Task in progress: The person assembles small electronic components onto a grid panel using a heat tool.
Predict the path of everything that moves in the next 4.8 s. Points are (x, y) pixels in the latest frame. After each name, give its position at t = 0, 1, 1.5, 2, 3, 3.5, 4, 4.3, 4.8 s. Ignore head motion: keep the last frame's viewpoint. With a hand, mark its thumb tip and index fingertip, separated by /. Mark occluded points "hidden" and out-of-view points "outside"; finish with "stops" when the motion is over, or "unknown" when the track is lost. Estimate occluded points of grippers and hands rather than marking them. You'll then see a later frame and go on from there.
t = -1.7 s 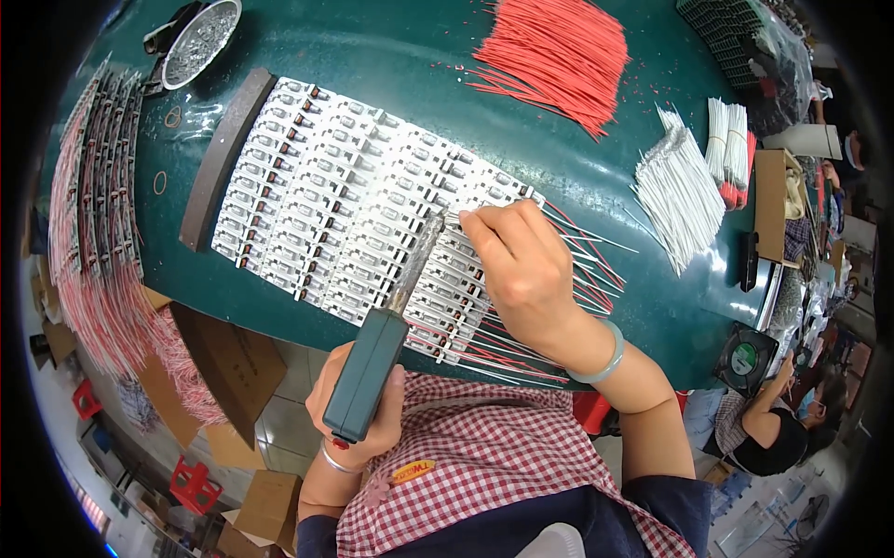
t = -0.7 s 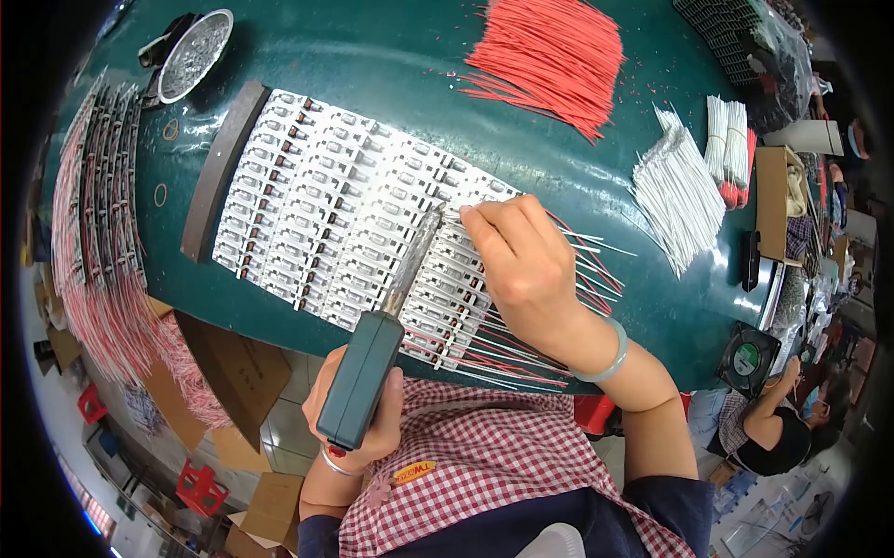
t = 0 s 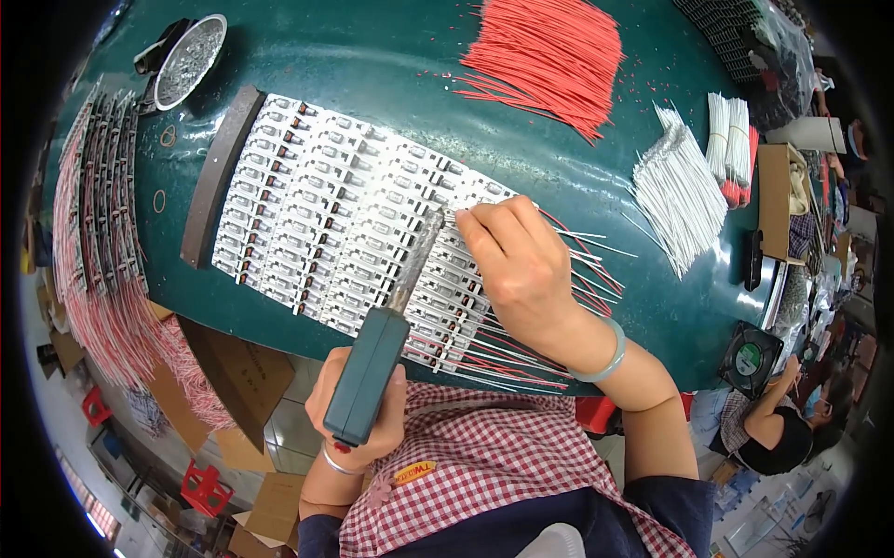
dark green soldering gun: (377, 349) (386, 327) (361, 349) (384, 315) (390, 308) (203, 357) (87, 385) (190, 322) (215, 314)
small bunch of white wires: (455, 213) (462, 202) (463, 202) (469, 187) (466, 187) hidden hidden hidden hidden
left hand: (393, 374)/(383, 357) (397, 356)/(390, 341) (384, 371)/(370, 349) (394, 351)/(386, 332) (398, 341)/(392, 328) unknown
right hand: (476, 255)/(466, 213) (481, 242)/(473, 205) (482, 242)/(475, 206) (486, 228)/(479, 190) (483, 228)/(477, 193) (479, 222)/(475, 198) (614, 204)/(613, 193) (582, 158)/(584, 134) (510, 83)/(504, 68)

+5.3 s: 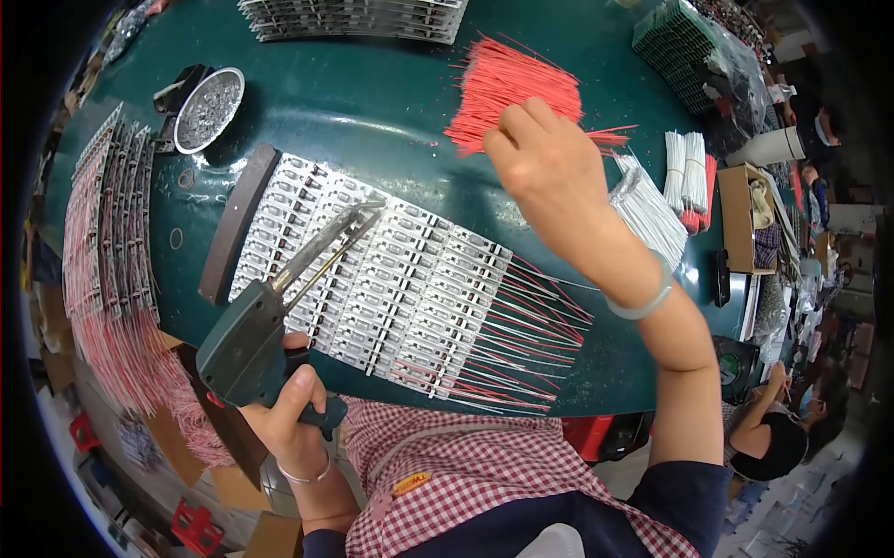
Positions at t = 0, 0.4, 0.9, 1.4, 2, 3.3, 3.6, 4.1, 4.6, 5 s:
dark green soldering gun: (254, 332) (275, 339) (355, 324) (385, 325) (393, 323) (393, 326) (324, 337) (183, 337) (378, 325) (374, 329)
small bunch of red wires: (580, 138) (561, 184) (512, 243) stops
left hand: (303, 371)/(260, 317) (327, 379)/(275, 322) (386, 364)/(360, 339) (403, 358)/(390, 345) (404, 357)/(392, 347) (401, 358)/(391, 347) (364, 365)/(334, 338) (234, 349)/(213, 327) (399, 357)/(386, 344) (394, 362)/(376, 340)
right hand: (505, 160)/(501, 151) (490, 213)/(491, 205) (487, 257)/(474, 231) (482, 262)/(471, 228) (482, 260)/(470, 228) (483, 258)/(468, 228) (478, 258)/(472, 229) (482, 262)/(472, 230) (476, 259)/(469, 229) (474, 258)/(469, 229)

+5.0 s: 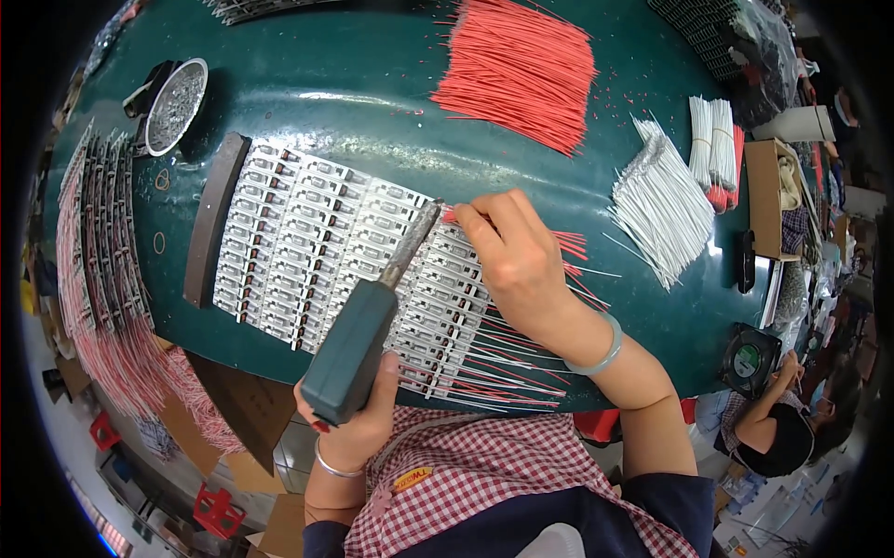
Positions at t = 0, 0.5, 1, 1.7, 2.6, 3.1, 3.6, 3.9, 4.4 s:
dark green soldering gun: (363, 324) (309, 330) (369, 342) (357, 353) (374, 350) (358, 362) (369, 364) (376, 362) (359, 375)
small bunch of red wires: (508, 226) (515, 225) (507, 239) hidden (503, 249) (503, 250) (499, 264) stops
left hand: (386, 358)/(366, 336) (333, 378)/(312, 321) (395, 381)/(377, 353) (389, 385)/(372, 360) (394, 385)/(381, 366) (389, 396)/(369, 367) (394, 394)/(377, 376) (396, 395)/(381, 377) (390, 400)/(375, 388)
right hand: (472, 240)/(464, 208) (479, 245)/(472, 211) (467, 257)/(459, 226) unknown

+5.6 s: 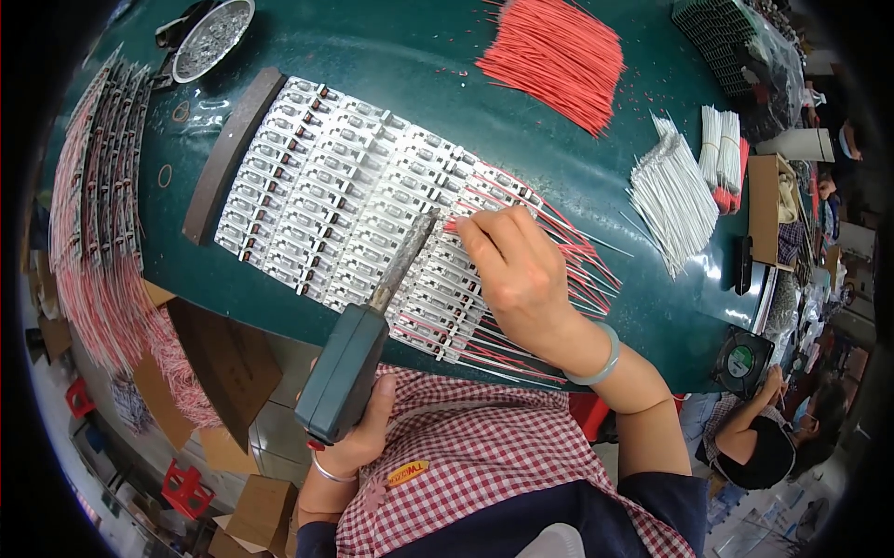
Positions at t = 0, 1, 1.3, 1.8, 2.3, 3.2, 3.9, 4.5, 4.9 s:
dark green soldering gun: (355, 346) (356, 352) (354, 352) (369, 351) (366, 351) (371, 357) (360, 362) (369, 359) (372, 358)
small bunch of red wires: (517, 240) (510, 248) (510, 246) (506, 255) (507, 256) (504, 264) (504, 261) (500, 273) (498, 272)
left hand: (390, 378)/(371, 357) (386, 381)/(370, 363) (385, 382)/(368, 364) (388, 384)/(374, 364) (388, 384)/(375, 363) (389, 390)/(376, 372) (385, 388)/(371, 372) (387, 393)/(375, 376) (388, 393)/(376, 377)
right hand: (476, 258)/(469, 221) (471, 264)/(462, 230) (470, 266)/(462, 233) (471, 270)/(457, 239) (470, 273)/(456, 239) (475, 279)/(454, 248) (469, 276)/(459, 244) (468, 282)/(451, 257) (462, 280)/(453, 258)

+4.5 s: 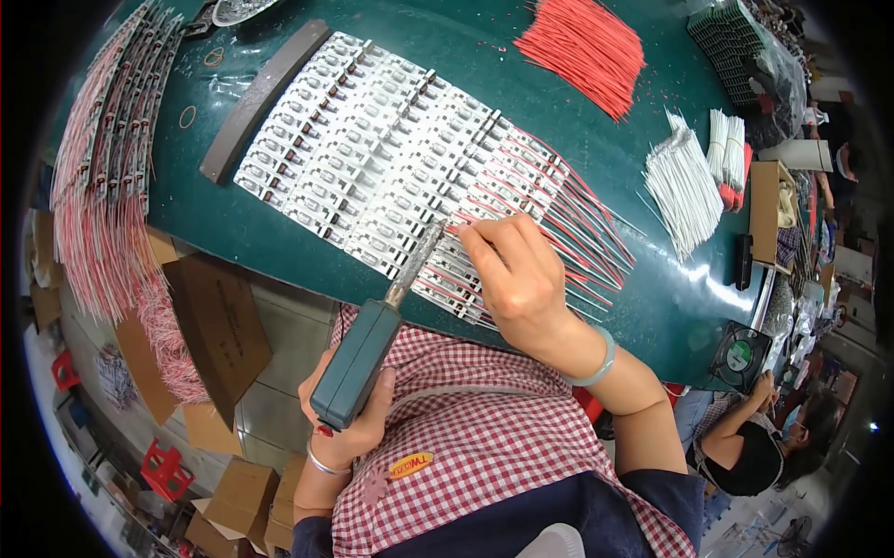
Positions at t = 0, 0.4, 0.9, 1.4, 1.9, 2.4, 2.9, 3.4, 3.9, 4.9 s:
dark green soldering gun: (369, 338) (372, 337) (357, 347) (370, 345) (357, 354) (360, 358) (369, 353) (338, 356) (331, 344) (321, 340)
small bunch of red wires: (515, 248) (514, 248) (517, 246) (511, 255) (511, 255) (509, 261) (508, 262) (509, 262) (534, 225) hidden
left hand: (386, 375)/(374, 355) (387, 375)/(375, 357) (383, 376)/(369, 359) (387, 380)/(373, 364) (383, 380)/(369, 364) (382, 386)/(368, 370) (385, 387)/(373, 370) (373, 387)/(352, 355) (363, 377)/(338, 343) (358, 374)/(342, 344)
right hand: (481, 258)/(467, 228) (475, 255)/(469, 230) (479, 260)/(472, 228) (481, 268)/(463, 238) (483, 266)/(463, 237) (477, 271)/(458, 246) (473, 269)/(458, 249) (475, 264)/(463, 246) (496, 224)/(498, 225) (487, 205)/(492, 200)

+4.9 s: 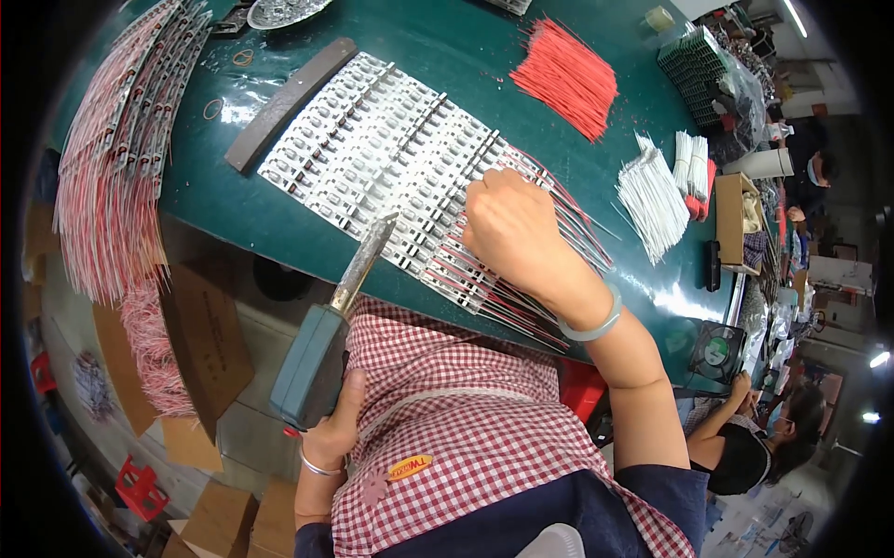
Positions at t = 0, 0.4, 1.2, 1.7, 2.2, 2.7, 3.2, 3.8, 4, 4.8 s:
dark green soldering gun: (320, 343) (292, 332) (251, 256) (273, 257) (269, 257) (271, 259) (271, 260) (321, 240) (362, 236) (418, 235)
white circuit board grid panel: (398, 183) (398, 183) (411, 187) (444, 217) stops
small bunch of red wires: hidden hidden hidden hidden hidden (553, 106) (609, 105) (560, 180) (548, 190) (543, 190)
left hand: (356, 377)/(340, 348) (330, 363)/(306, 335) (301, 283)/(283, 252) (315, 283)/(297, 251) (312, 291)/(290, 255) (320, 295)/(288, 252) (323, 299)/(288, 248) (366, 291)/(334, 239) (399, 291)/(368, 241) (436, 276)/(422, 263)
right hand: (479, 218)/(483, 214) (605, 202)/(607, 196) (463, 258)/(472, 248) (555, 210)/(564, 202) (545, 112)/(545, 103) (540, 106)/(536, 97) (559, 144)/(553, 135) (526, 184)/(515, 165) (516, 191)/(506, 169) (512, 200)/(505, 166)

